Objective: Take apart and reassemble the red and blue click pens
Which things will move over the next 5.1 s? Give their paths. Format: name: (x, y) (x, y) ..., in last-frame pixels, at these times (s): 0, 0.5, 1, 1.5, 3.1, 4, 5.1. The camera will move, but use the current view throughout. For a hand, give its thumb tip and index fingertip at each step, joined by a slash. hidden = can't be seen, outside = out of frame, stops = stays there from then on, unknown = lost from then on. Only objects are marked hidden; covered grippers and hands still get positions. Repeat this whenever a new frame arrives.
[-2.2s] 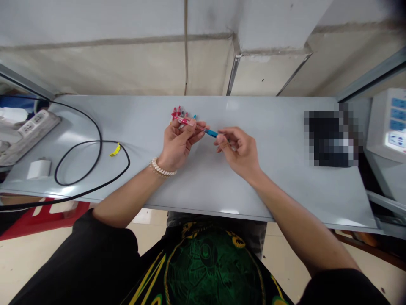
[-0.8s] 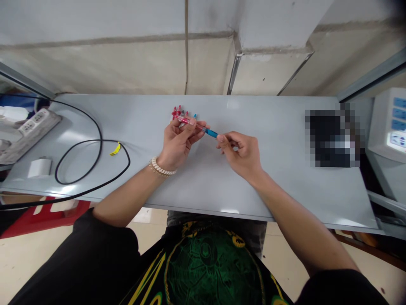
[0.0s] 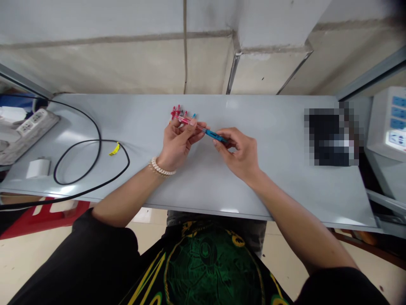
click pen with blue grip and red top: (200, 127) (200, 128) (200, 129) (201, 128) (195, 141) hidden hidden
bunch of red and blue click pens: (182, 114) (182, 114) (182, 114) (182, 114) (186, 130) (209, 138) (217, 108)
left hand: (201, 118)/(196, 122) (202, 119)/(196, 123) (204, 121)/(195, 125) (200, 116)/(199, 123) (185, 114)/(182, 118) (206, 141)/(207, 135) (231, 111)/(218, 112)
right hand: (211, 140)/(214, 136) (212, 138)/(212, 137) (212, 139)/(211, 139) (217, 134)/(220, 151) (208, 154)/(204, 145) (208, 158)/(209, 161) (222, 125)/(222, 124)

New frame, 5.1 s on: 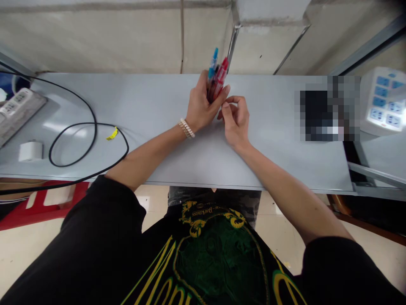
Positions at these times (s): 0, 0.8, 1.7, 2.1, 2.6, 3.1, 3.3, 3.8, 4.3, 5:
bunch of red and blue click pens: (216, 80) (216, 95) (215, 102) (213, 96) (221, 93) (213, 91) (211, 93) (217, 96) (212, 101) (214, 104)
left hand: (229, 87)/(216, 90) (228, 98)/(221, 98) unknown
right hand: (220, 103)/(220, 103) (201, 120)/(204, 104) (200, 111)/(207, 99) (207, 103)/(203, 103) (204, 116)/(211, 95) (203, 114)/(213, 99) (206, 104)/(211, 98) (201, 105)/(216, 99) (206, 102)/(214, 100) (215, 103)/(217, 103)

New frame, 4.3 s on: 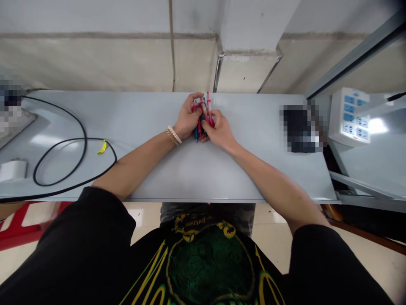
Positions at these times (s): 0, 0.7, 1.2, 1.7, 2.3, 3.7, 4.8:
left hand: (207, 104)/(202, 95) (208, 114)/(206, 103) (209, 114)/(204, 102) (206, 114)/(200, 98) (209, 119)/(209, 104) (207, 148)/(206, 113) (217, 144)/(203, 108)
right hand: (197, 118)/(205, 115) (206, 118)/(208, 118) (207, 119)/(209, 117) (207, 114)/(209, 114) (212, 112)/(216, 110) (208, 126)/(209, 105) (202, 89)/(195, 97)

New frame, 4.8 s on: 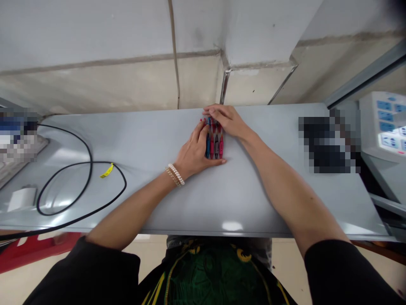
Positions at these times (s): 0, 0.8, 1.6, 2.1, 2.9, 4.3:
red click pen: (221, 141) (221, 141) (221, 140) (221, 139) (221, 139) (229, 134)
left hand: (227, 164)/(210, 124) (227, 161)/(211, 128) (227, 163)/(211, 128) (216, 143)/(204, 122) (187, 120)/(183, 138) (190, 123)/(183, 139)
right hand: (208, 108)/(201, 114) (208, 105)/(201, 116) (211, 103)/(204, 113) (224, 116)/(221, 110) (221, 142)/(225, 134) (229, 144)/(229, 133)

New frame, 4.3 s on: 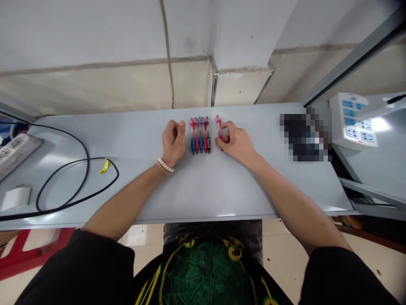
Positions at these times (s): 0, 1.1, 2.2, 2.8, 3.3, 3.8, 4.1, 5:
red click pen: (219, 130) (195, 135) (189, 136) (192, 143) (190, 139) (194, 135) (192, 138) (196, 140)
left hand: (183, 120)/(177, 135) (198, 129)/(191, 133) (190, 130)/(186, 135) (188, 128)/(186, 132) (177, 120)/(179, 128) (180, 123)/(180, 126) (182, 123)/(180, 125) (201, 136)/(192, 138)
right hand: (220, 140)/(220, 130) (206, 145)/(206, 147) (204, 144)/(206, 143) (202, 160)/(197, 147) (203, 162)/(198, 152) (205, 150)/(205, 152) (204, 154)/(207, 152) (210, 137)/(209, 140)

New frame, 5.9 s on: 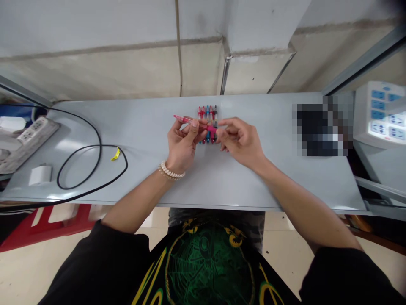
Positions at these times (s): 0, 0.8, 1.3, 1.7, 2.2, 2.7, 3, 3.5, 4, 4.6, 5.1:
red click pen: (198, 125) (198, 124) (197, 125) (196, 124) (191, 123) (192, 126) (192, 127) (166, 118) (174, 119) (173, 124) hidden
black click pen: (215, 122) (215, 122) (215, 122) (215, 122) (215, 122) (215, 122) (215, 122) (217, 125) (228, 126) (229, 119) (206, 114)
left hand: (202, 116)/(195, 122) (200, 116)/(193, 121) (198, 118)/(191, 122) (196, 117)/(190, 121) (188, 112)/(178, 99) (187, 109)/(179, 99) (190, 111)/(181, 100) (170, 122)/(173, 118) (175, 123)/(175, 115) (175, 121)/(168, 117) (209, 108)/(201, 105)
right hand: (215, 130)/(216, 134) (215, 130)/(219, 142) (210, 133)/(213, 135) (209, 131)/(210, 147) (228, 111)/(213, 136) (225, 114)/(225, 129) (221, 119)/(223, 130) (219, 131)/(216, 133) (226, 133)/(221, 134) (232, 131)/(230, 131) (220, 125)/(220, 123)

